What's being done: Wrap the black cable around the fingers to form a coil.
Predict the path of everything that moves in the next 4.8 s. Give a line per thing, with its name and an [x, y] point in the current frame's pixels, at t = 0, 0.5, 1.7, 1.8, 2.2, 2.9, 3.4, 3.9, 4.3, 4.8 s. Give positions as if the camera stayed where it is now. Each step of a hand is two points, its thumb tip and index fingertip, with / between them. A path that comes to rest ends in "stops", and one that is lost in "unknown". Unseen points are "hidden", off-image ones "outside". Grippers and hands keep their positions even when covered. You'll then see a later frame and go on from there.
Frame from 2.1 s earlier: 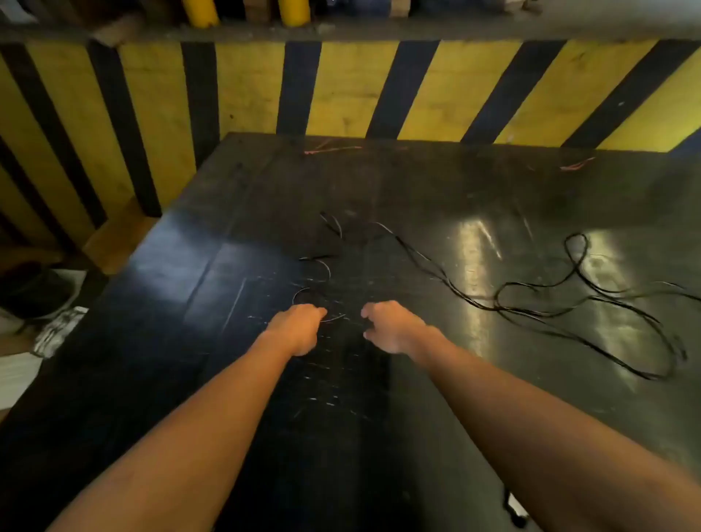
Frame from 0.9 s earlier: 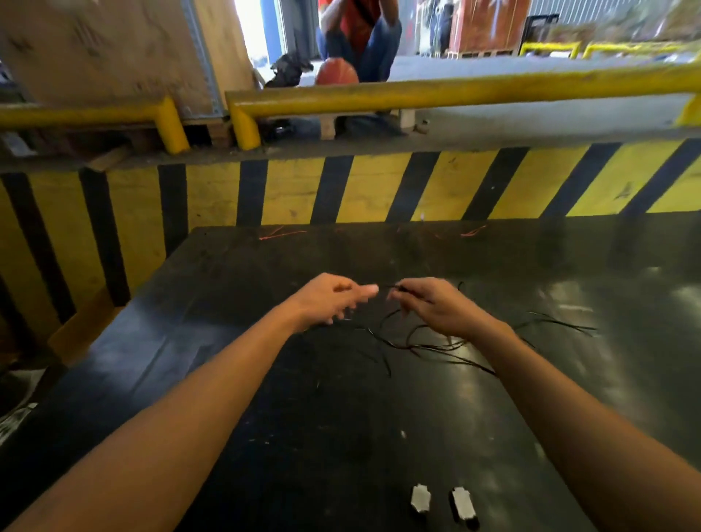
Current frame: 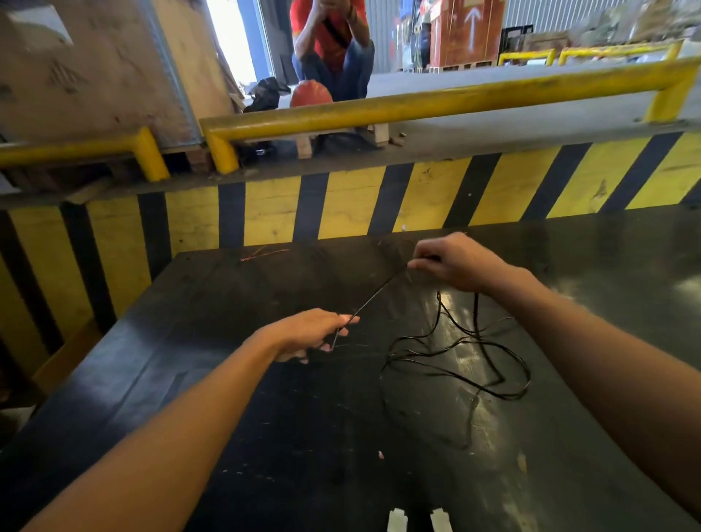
black cable: [444, 340] [432, 339] [457, 339] [453, 338] [369, 288] [390, 296] [377, 329] [377, 284] [376, 333] [373, 286]
left hand: [352, 311]/[358, 318] [322, 241]/[333, 225] [380, 298]/[393, 298] [399, 309]/[421, 316] [352, 239]/[363, 230] [371, 255]/[397, 244] [363, 299]/[374, 295] [356, 245]/[377, 234] [380, 315]/[389, 329] [360, 253]/[377, 243]
right hand: [410, 264]/[415, 270] [357, 347]/[357, 366] [427, 278]/[432, 279] [423, 258]/[431, 258] [374, 351]/[384, 374] [397, 330]/[401, 357] [436, 304]/[444, 311] [371, 365]/[375, 378] [441, 285]/[445, 289] [370, 381]/[386, 399]

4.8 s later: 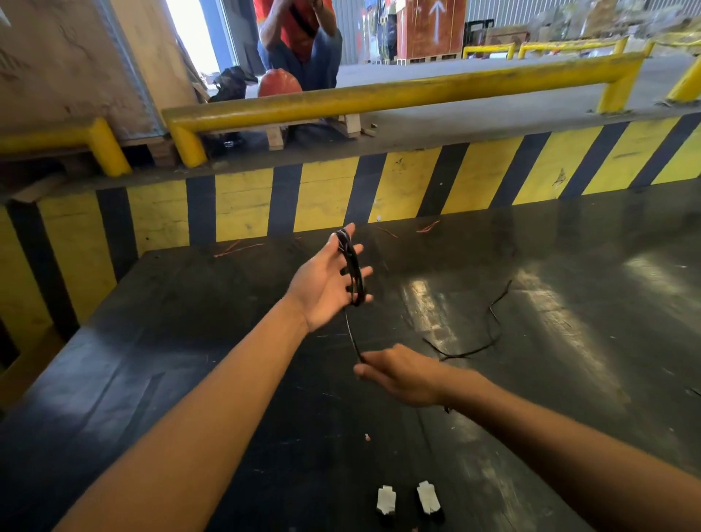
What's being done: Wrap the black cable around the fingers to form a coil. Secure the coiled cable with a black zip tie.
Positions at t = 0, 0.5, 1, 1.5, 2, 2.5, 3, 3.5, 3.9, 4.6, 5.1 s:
black cable: [353, 274] [385, 319] [340, 302] [389, 254] [378, 344] [349, 291] [366, 360] [361, 388] [309, 505] [353, 445] [373, 388]
black strap tie with white tag: [386, 501] [386, 501] [386, 501] [386, 501] [386, 501] [386, 501] [386, 501] [386, 501] [383, 502] [386, 388] [407, 338]
left hand: [340, 240]/[357, 230] [391, 275]/[427, 281] [345, 271]/[361, 268] [366, 222]/[393, 210] [391, 309]/[417, 322] [345, 259]/[362, 255] [382, 325]/[398, 349] [372, 323]/[364, 369] [321, 454]/[317, 488] [382, 406]/[379, 415] [399, 343]/[404, 356]
right hand: [355, 365]/[371, 381] [407, 258]/[411, 270] [410, 300]/[426, 314] [367, 336]/[376, 353] [415, 279]/[423, 284] [366, 374]/[380, 385] [396, 319]/[390, 324] [380, 338]/[386, 355] [383, 492]/[388, 478] [381, 374]/[383, 383] [410, 328]/[409, 321]

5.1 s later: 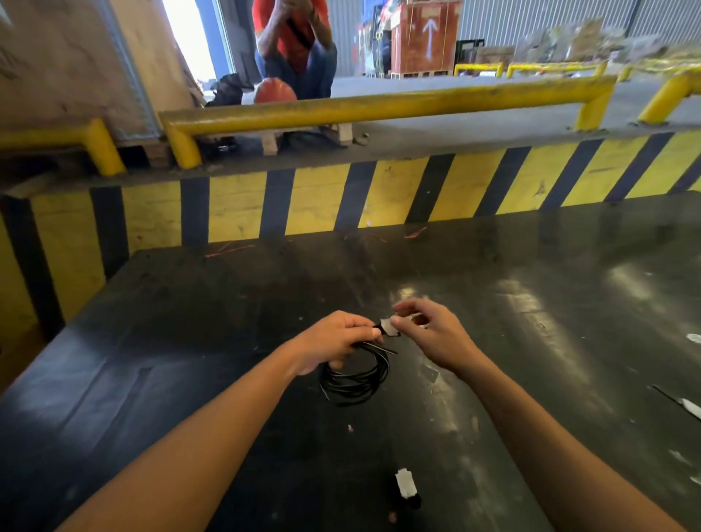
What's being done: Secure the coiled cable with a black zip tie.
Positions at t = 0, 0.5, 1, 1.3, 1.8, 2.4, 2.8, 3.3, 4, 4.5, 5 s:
black cable: [355, 373] [363, 371] [370, 391] [370, 394] [369, 389] [376, 380] [375, 361] [377, 364] [375, 387] [376, 389] [352, 405]
black strap tie with white tag: [387, 327] [391, 329] [404, 332] [411, 330] [411, 325] [387, 328] [379, 318] [388, 316] [393, 344] [400, 359] [375, 394]
left hand: [379, 332]/[384, 344] [387, 330]/[389, 343] [388, 347]/[392, 361] [388, 351]/[393, 365] [385, 346]/[390, 353] [391, 332]/[399, 333] [376, 312]/[384, 326] [384, 314]/[392, 333] [388, 327]/[395, 357] [387, 364]/[389, 359] [358, 395]/[349, 371]
right hand: [390, 318]/[389, 312] [400, 319]/[394, 331] [417, 330]/[423, 317] [424, 329]/[412, 319] [412, 330]/[419, 323] [387, 335]/[388, 330] [391, 326]/[397, 310] [391, 323]/[390, 322] [390, 343]/[395, 333] [400, 356]/[397, 359] [406, 420]/[408, 424]

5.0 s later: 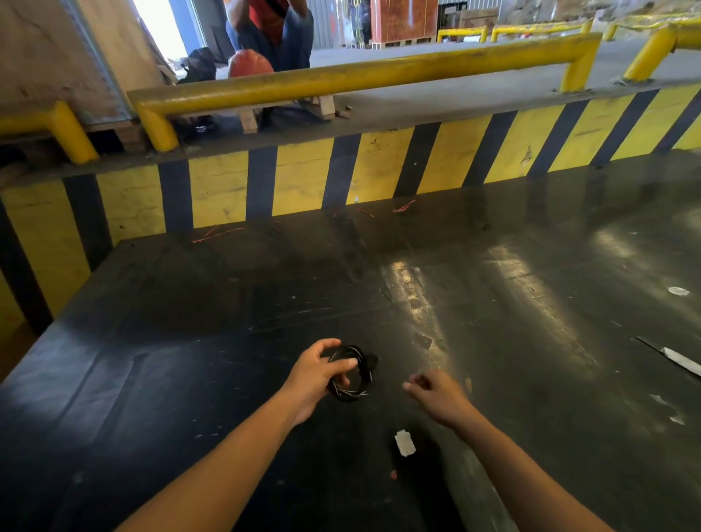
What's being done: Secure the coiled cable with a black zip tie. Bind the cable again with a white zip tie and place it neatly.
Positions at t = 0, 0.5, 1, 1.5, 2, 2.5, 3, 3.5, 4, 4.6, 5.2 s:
black cable: [348, 374] [344, 392] [385, 390] [381, 381] [375, 374] [376, 357] [384, 353] [400, 335] [404, 337] [397, 341] [397, 348]
black strap tie with white tag: [370, 361] hidden hidden hidden hidden hidden [406, 360] [416, 356] [420, 358] [399, 363] hidden
black strap tie with white tag: [405, 444] [398, 416] [397, 354] [405, 356] [414, 338] [411, 354] [394, 329] [414, 324] [409, 316] [403, 318] [406, 336]
left hand: [354, 363]/[344, 342] [358, 381]/[362, 362] [394, 362]/[402, 371] [399, 358]/[408, 364] [387, 350]/[396, 358] [383, 334]/[390, 347] [377, 311]/[386, 314] [389, 326]/[391, 320] [399, 327]/[396, 316] [399, 327]/[372, 288] [408, 348]/[387, 283]
right hand: [402, 385]/[404, 388] [397, 414]/[403, 413] [398, 352]/[402, 349] [403, 346]/[401, 362] [431, 333]/[425, 326] [413, 353]/[402, 356] [390, 337]/[396, 345] [413, 327]/[417, 335] [398, 323]/[400, 339] [413, 321]/[417, 328] [407, 338]/[404, 340]

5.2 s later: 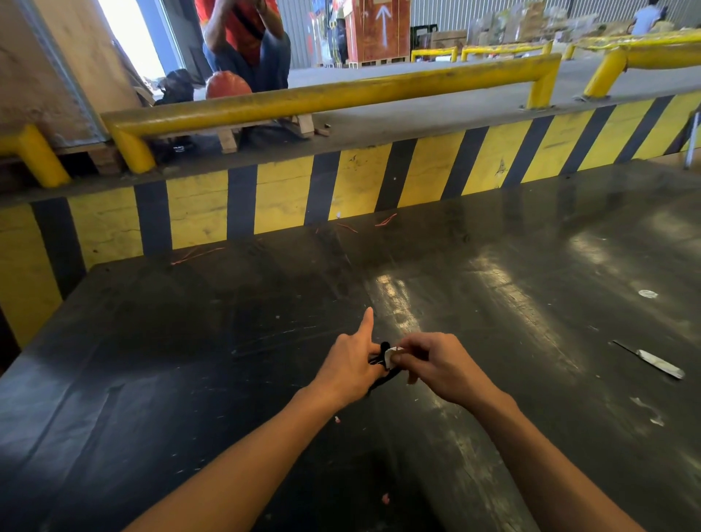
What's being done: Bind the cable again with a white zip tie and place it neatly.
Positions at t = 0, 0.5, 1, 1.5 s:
black cable: [382, 367] [384, 376] [379, 404] [366, 411]
black strap tie with white tag: [390, 356] [394, 370] [400, 373] [394, 393]
left hand: [394, 366]/[370, 301] [395, 384]/[373, 311] [383, 391]/[381, 351] [357, 413]/[349, 397]
right hand: [392, 356]/[389, 359] [392, 369]/[391, 366] [397, 366]/[393, 369] [385, 394]/[390, 389]

